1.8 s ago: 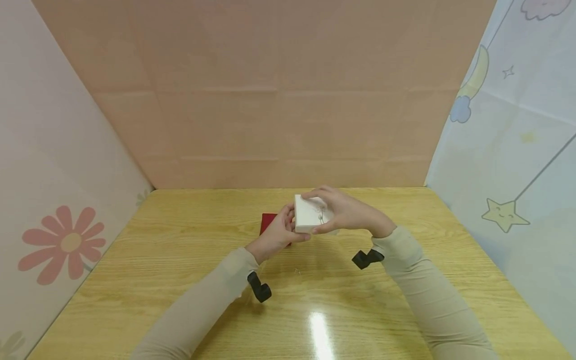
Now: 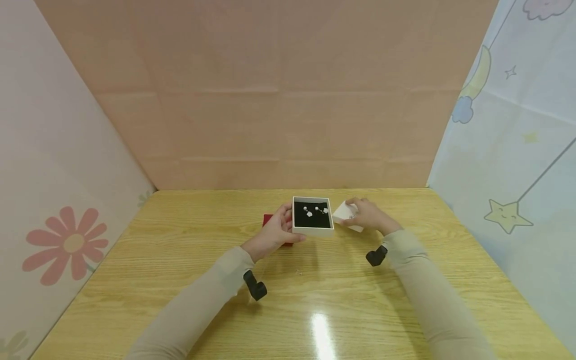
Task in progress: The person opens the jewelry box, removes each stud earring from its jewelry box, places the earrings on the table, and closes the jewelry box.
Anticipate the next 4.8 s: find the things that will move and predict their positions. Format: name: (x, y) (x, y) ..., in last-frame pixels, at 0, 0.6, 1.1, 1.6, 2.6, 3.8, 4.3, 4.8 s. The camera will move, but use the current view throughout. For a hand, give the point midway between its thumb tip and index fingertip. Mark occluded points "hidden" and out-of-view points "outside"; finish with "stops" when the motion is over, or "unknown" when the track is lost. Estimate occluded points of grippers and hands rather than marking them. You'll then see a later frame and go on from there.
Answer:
white jewelry box base with black insert: (312, 215) (311, 215) (311, 214) (311, 215) (277, 249) (275, 263) stops
white flower stud earring: (322, 209) (321, 209) (321, 209) (321, 209) (289, 244) (286, 259) stops
white flower stud earring: (308, 212) (306, 211) (306, 211) (307, 211) (275, 244) (274, 259) stops
left hand: (307, 221) (306, 220) (307, 221) (307, 221) (272, 252) (268, 264) (265, 270) (264, 272)
right hand: (349, 214) (347, 221) (345, 207) (342, 201) (339, 207) (341, 209) (340, 211) (337, 214)

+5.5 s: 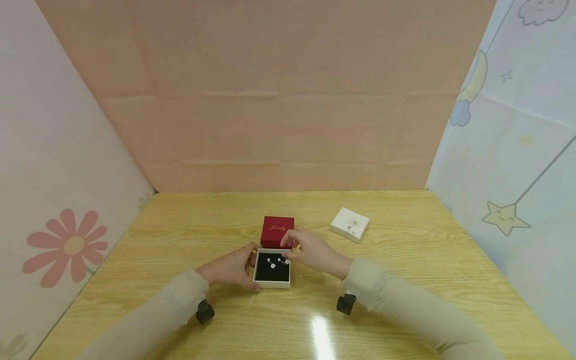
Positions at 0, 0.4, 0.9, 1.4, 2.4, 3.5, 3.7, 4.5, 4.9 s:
white flower stud earring: (284, 261) (281, 260) (281, 260) (281, 260) (308, 212) (305, 265) stops
right hand: (287, 253) (284, 265) (283, 266) (283, 266) (312, 211) (309, 265) (307, 267) (299, 243) (274, 251)

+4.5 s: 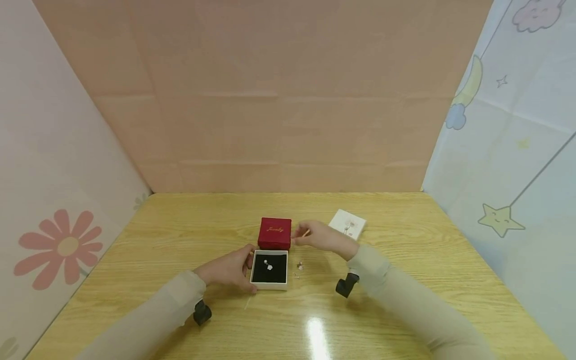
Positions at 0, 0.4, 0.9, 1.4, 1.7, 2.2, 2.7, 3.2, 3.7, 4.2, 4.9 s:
white flower stud earring: (268, 265) (268, 265) (268, 265) (268, 265) (268, 264) (269, 265) (267, 266) (279, 235) (304, 227) (307, 263) (304, 266)
right hand: (296, 244) (272, 252) (269, 264) (269, 267) (268, 268) (269, 267) (268, 265) (284, 235) (308, 230) (313, 264) (310, 267)

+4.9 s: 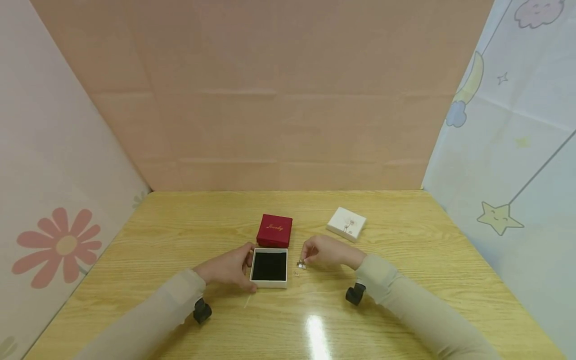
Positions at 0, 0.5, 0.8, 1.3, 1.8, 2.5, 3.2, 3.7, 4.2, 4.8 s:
white jewelry box base with black insert: (269, 268) (269, 267) (269, 267) (269, 268) (269, 268) (269, 268) (268, 270) (280, 230) (292, 203) (295, 216)
left hand: (261, 274) (261, 275) (261, 275) (261, 275) (261, 275) (261, 275) (260, 275) (270, 229) (282, 207) (286, 219)
right hand: (309, 265) (312, 264) (312, 265) (313, 265) (313, 265) (312, 261) (318, 237) (321, 235) (323, 237) (334, 215)

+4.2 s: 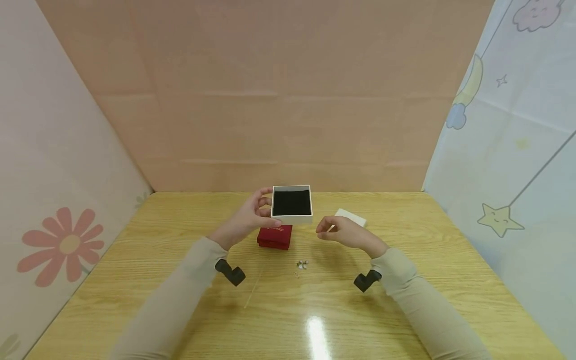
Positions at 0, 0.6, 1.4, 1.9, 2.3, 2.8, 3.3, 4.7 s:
white jewelry box base with black insert: (292, 204) (296, 217) (296, 217) (299, 219) (298, 228) (297, 225) (298, 225) (310, 223)
white box lid with flower print: (350, 221) (343, 222) (338, 209) (305, 192) (299, 208) (298, 214) (298, 214) (310, 212)
left hand: (283, 207) (287, 219) (288, 219) (290, 220) (290, 219) (291, 221) (290, 218) (301, 213)
right hand: (324, 237) (334, 216) (338, 203) (303, 194) (295, 214) (294, 221) (295, 221) (308, 219)

